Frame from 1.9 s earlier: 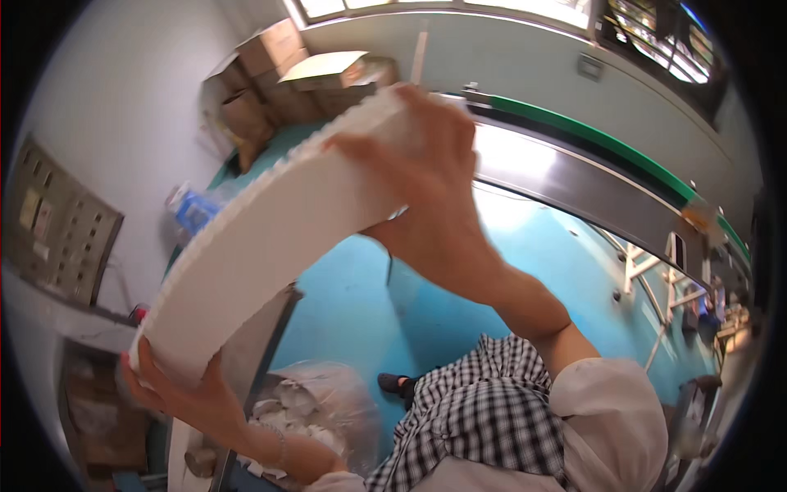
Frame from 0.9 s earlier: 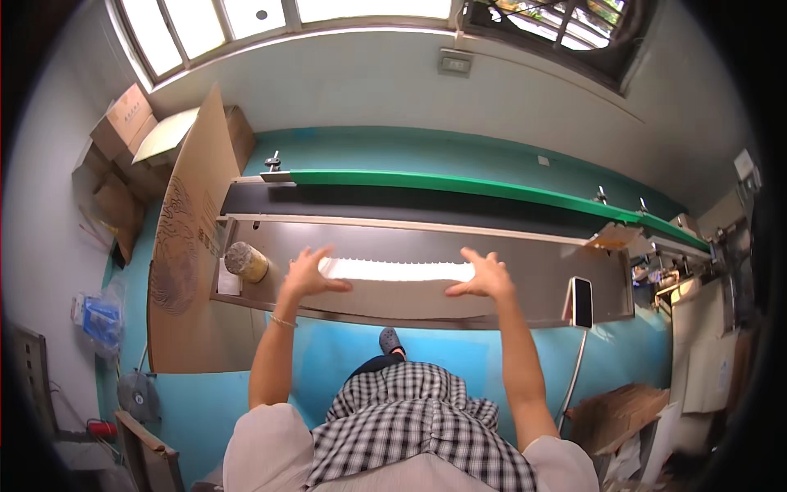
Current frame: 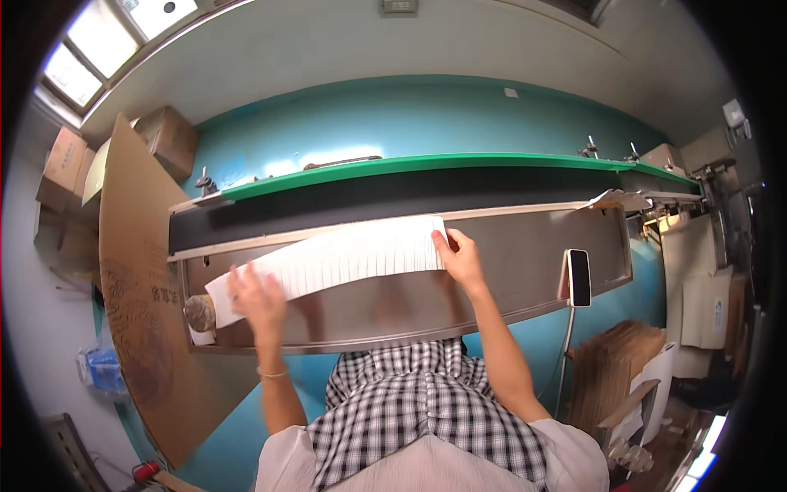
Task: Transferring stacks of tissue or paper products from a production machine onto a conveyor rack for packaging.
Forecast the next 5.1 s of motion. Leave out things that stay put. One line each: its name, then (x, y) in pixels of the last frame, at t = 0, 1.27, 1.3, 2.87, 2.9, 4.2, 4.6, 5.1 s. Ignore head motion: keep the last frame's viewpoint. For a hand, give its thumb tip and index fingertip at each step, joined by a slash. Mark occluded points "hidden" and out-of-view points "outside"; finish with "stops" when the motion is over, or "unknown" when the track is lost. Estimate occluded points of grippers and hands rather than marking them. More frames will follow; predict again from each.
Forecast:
long row of folded white tissues: (332, 261) (318, 268) (318, 267) (309, 273) (309, 273) (294, 275) (288, 271) (286, 274)
small white tissue bundle: hidden (432, 182) (440, 174) (554, 120) stops
small white tissue bundle: hidden hidden hidden (383, 195) (384, 199) (451, 130) stops
small white tissue bundle: hidden hidden hidden hidden hidden hidden (364, 186) (428, 126)
left hand: (273, 276)/(252, 263) (413, 262)/(414, 225) (414, 261)/(414, 225) (386, 264)/(388, 224) (385, 264)/(386, 225) (376, 261)/(372, 226) (370, 267)/(365, 230) (359, 270)/(356, 226)
right hand: (433, 236)/(437, 236) (442, 235)/(440, 235) (450, 224)/(447, 225) (400, 244)/(401, 244) (403, 246)/(404, 247) (399, 228)/(399, 227) (398, 246)/(397, 243) (378, 248)/(379, 247)

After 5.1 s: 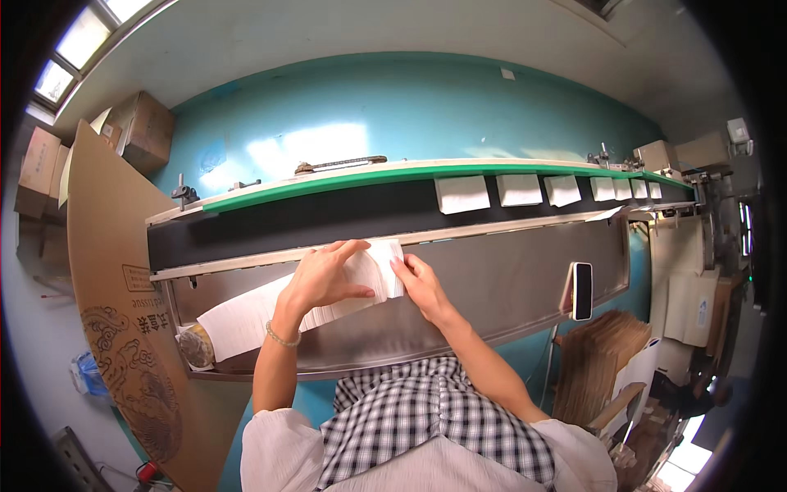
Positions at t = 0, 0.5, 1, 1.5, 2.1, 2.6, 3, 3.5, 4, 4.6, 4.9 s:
long row of folded white tissues: (289, 303) (284, 306) (279, 305) (275, 310) (271, 307) (266, 307) (267, 309) (262, 312) stops
small white tissue bundle: (389, 267) (562, 192) (562, 192) (562, 192) (562, 192) (562, 192) (562, 192) hidden hidden hidden hidden
small white tissue bundle: hidden hidden hidden (393, 212) (469, 196) (469, 196) (469, 196) (469, 196) (469, 196) hidden hidden
small white tissue bundle: hidden hidden hidden hidden (378, 230) (477, 196) (477, 196) (477, 196) (477, 196) (477, 196) hidden
small white tissue bundle: hidden hidden hidden hidden hidden (352, 274) (392, 206) (392, 206) (392, 206) (392, 206) hidden
small white tissue bundle: hidden hidden hidden hidden hidden hidden hidden (373, 208) (424, 198) (424, 198) hidden
small white tissue bundle: hidden hidden hidden hidden hidden hidden hidden hidden (335, 280) (366, 204) (366, 204)
small white tissue bundle: hidden hidden hidden hidden hidden hidden hidden hidden hidden (324, 280) (319, 222)
left hand: (372, 295)/(366, 243) (368, 295)/(361, 246) (362, 293)/(351, 251) (355, 295)/(344, 252) (347, 300)/(334, 254) (339, 300)/(326, 255) (338, 301)/(325, 258) (330, 302)/(315, 260) (320, 305)/(308, 263) (312, 308)/(298, 264) (311, 306)/(298, 266)
right hand: (388, 264)/(387, 260) (372, 262)/(372, 257) (376, 252)/(375, 250) (398, 231)/(391, 234) (386, 237)/(383, 238) (352, 271)/(353, 266) (340, 264)/(345, 258) (372, 232)/(367, 237) (345, 274)/(344, 266) (323, 279)/(327, 273) (329, 235)/(328, 231)

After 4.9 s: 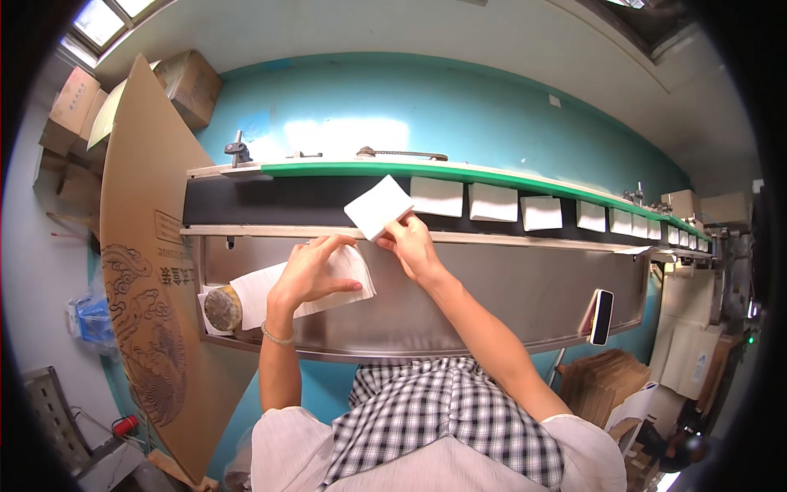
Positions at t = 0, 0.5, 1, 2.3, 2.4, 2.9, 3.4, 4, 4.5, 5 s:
long row of folded white tissues: (301, 283) (298, 284) (295, 285) (298, 286) (295, 287) (292, 290) (286, 290) (281, 291) stops
small white tissue bundle: (379, 207) (418, 196) (418, 196) hidden hidden hidden hidden hidden hidden hidden
small white tissue bundle: hidden hidden (377, 243) (486, 218) (486, 218) (486, 218) (486, 218) hidden hidden hidden
small white tissue bundle: hidden hidden hidden (312, 299) (290, 298) (400, 214) stops
small white tissue bundle: hidden hidden hidden hidden hidden hidden (375, 217) (418, 195) stops
small white tissue bundle: hidden hidden hidden hidden hidden hidden hidden (350, 233) (410, 194) (410, 194)
small white tissue bundle: hidden hidden hidden hidden hidden hidden hidden hidden (321, 270) (393, 194)
left hand: (358, 287)/(350, 245) (361, 289)/(351, 240) (356, 287)/(344, 247) (339, 297)/(340, 250) (335, 297)/(338, 248) (328, 293)/(329, 249) (318, 293)/(318, 250) (312, 292)/(312, 251) (302, 290)/(300, 249) (294, 292)/(294, 246)
right hand: (385, 222)/(382, 217) (370, 245)/(371, 242) (387, 236)/(385, 233) (372, 255)/(372, 252) (348, 265)/(352, 261) (386, 232)/(382, 232) (377, 232)/(373, 232) (360, 237)/(358, 238) (326, 266)/(329, 262) (305, 266)/(312, 261)

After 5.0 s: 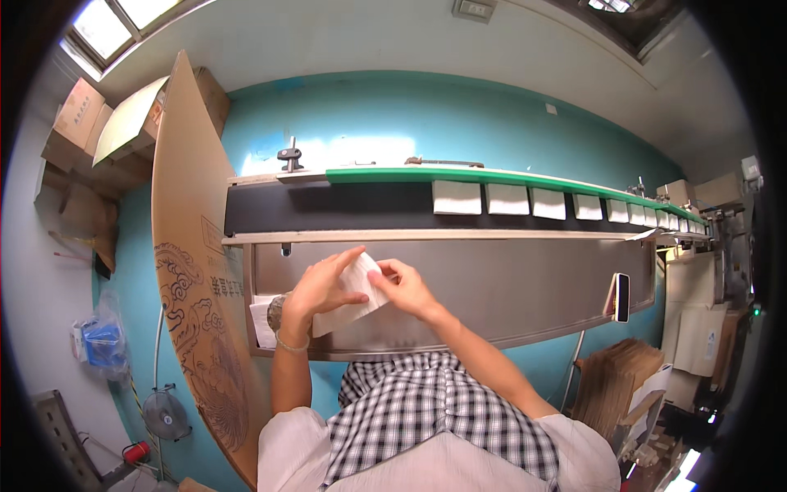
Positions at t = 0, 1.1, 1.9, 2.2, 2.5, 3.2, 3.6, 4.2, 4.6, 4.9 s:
long row of folded white tissues: (344, 295) (342, 299) (335, 295) (354, 302) (376, 295) (392, 275) (382, 269) (393, 270) (383, 268) (387, 267)
small white tissue bundle: hidden hidden hidden hidden hidden (460, 262) (459, 249) (443, 250) (442, 241) (510, 195)
left hand: (366, 297)/(362, 250) (360, 301)/(351, 262) (351, 315)/(331, 296) (351, 335)/(314, 327) (399, 315)/(357, 275) (401, 291)/(380, 250) (397, 284)/(369, 246) (404, 278)/(365, 244) (401, 286)/(369, 244) (404, 285)/(375, 241)
right hand: (373, 271)/(375, 267) (416, 235)/(418, 235) (355, 279)/(359, 269) (378, 292)/(379, 285) (402, 294)/(405, 285) (426, 277)/(436, 270) (438, 265)/(447, 248) (408, 259)/(415, 255) (431, 256)/(431, 250) (506, 214)/(503, 217)

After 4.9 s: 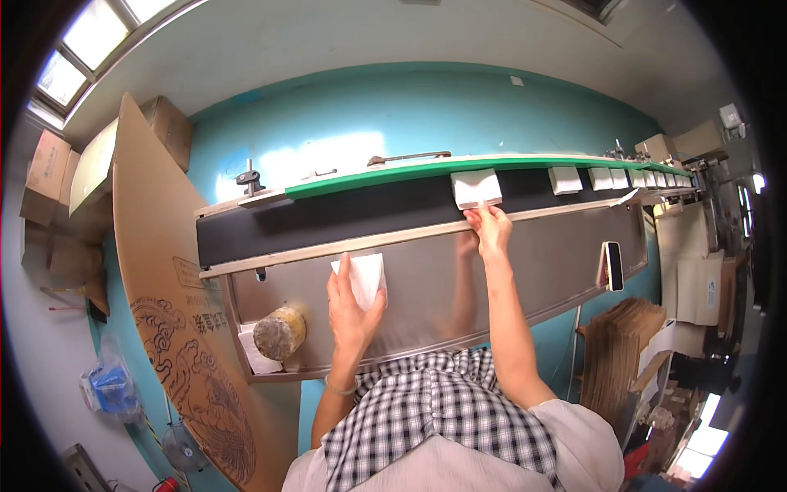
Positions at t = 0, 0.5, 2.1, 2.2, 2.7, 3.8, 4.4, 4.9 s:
long row of folded white tissues: (360, 278) (370, 272) (382, 273) (383, 275) (398, 279) hidden hidden hidden
small white tissue bundle: (476, 188) (588, 180) (588, 180) (588, 180) (588, 180) hidden hidden hidden
left hand: (381, 293)/(343, 254) (392, 287)/(337, 256) (390, 282)/(365, 256) (391, 283)/(364, 256) (410, 299)/(390, 268) (474, 410)/(480, 395) (480, 440)/(471, 425) outside
right hand: (479, 201)/(476, 204) (394, 262)/(390, 267) (393, 260)/(387, 260) (393, 265)/(388, 262) (400, 262)/(402, 264) (422, 318)/(430, 319) (437, 298)/(439, 282) outside

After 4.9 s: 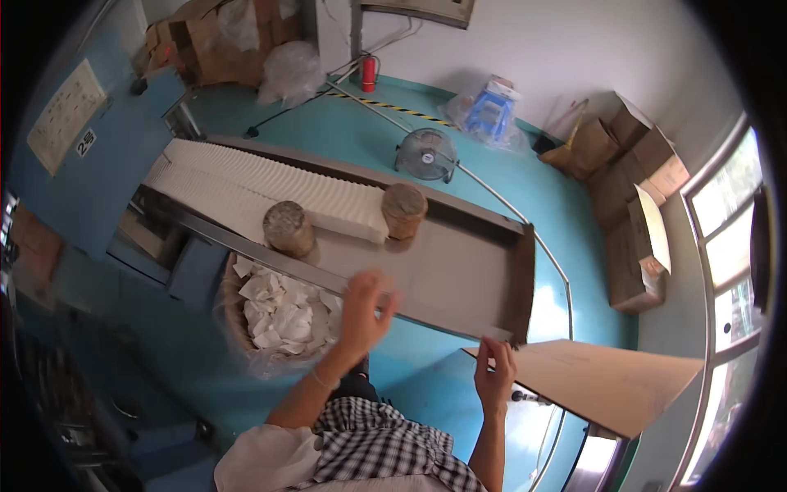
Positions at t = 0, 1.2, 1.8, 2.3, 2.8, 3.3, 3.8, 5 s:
long row of folded white tissues: (314, 197) (314, 177) (317, 191) (321, 195) (381, 202) (438, 211) (415, 205) (426, 209)
brown cylindrical weight: (403, 209) (403, 209) (403, 209) (403, 209) (403, 209) (403, 209) (419, 265) (253, 157)
left hand: (398, 299)/(392, 283) (390, 239)/(381, 190) (242, 168)/(225, 167) (250, 168)/(236, 170) (320, 167)/(293, 169) (373, 200)/(346, 191) (363, 201)/(342, 193) (362, 189)/(335, 178)
right hand: (487, 348)/(489, 342) (399, 229)/(417, 242) (392, 223)/(398, 221) (392, 224)/(400, 224) (432, 245)/(459, 229) (504, 283)/(529, 262) (417, 276)/(424, 238) (481, 207)/(493, 200)

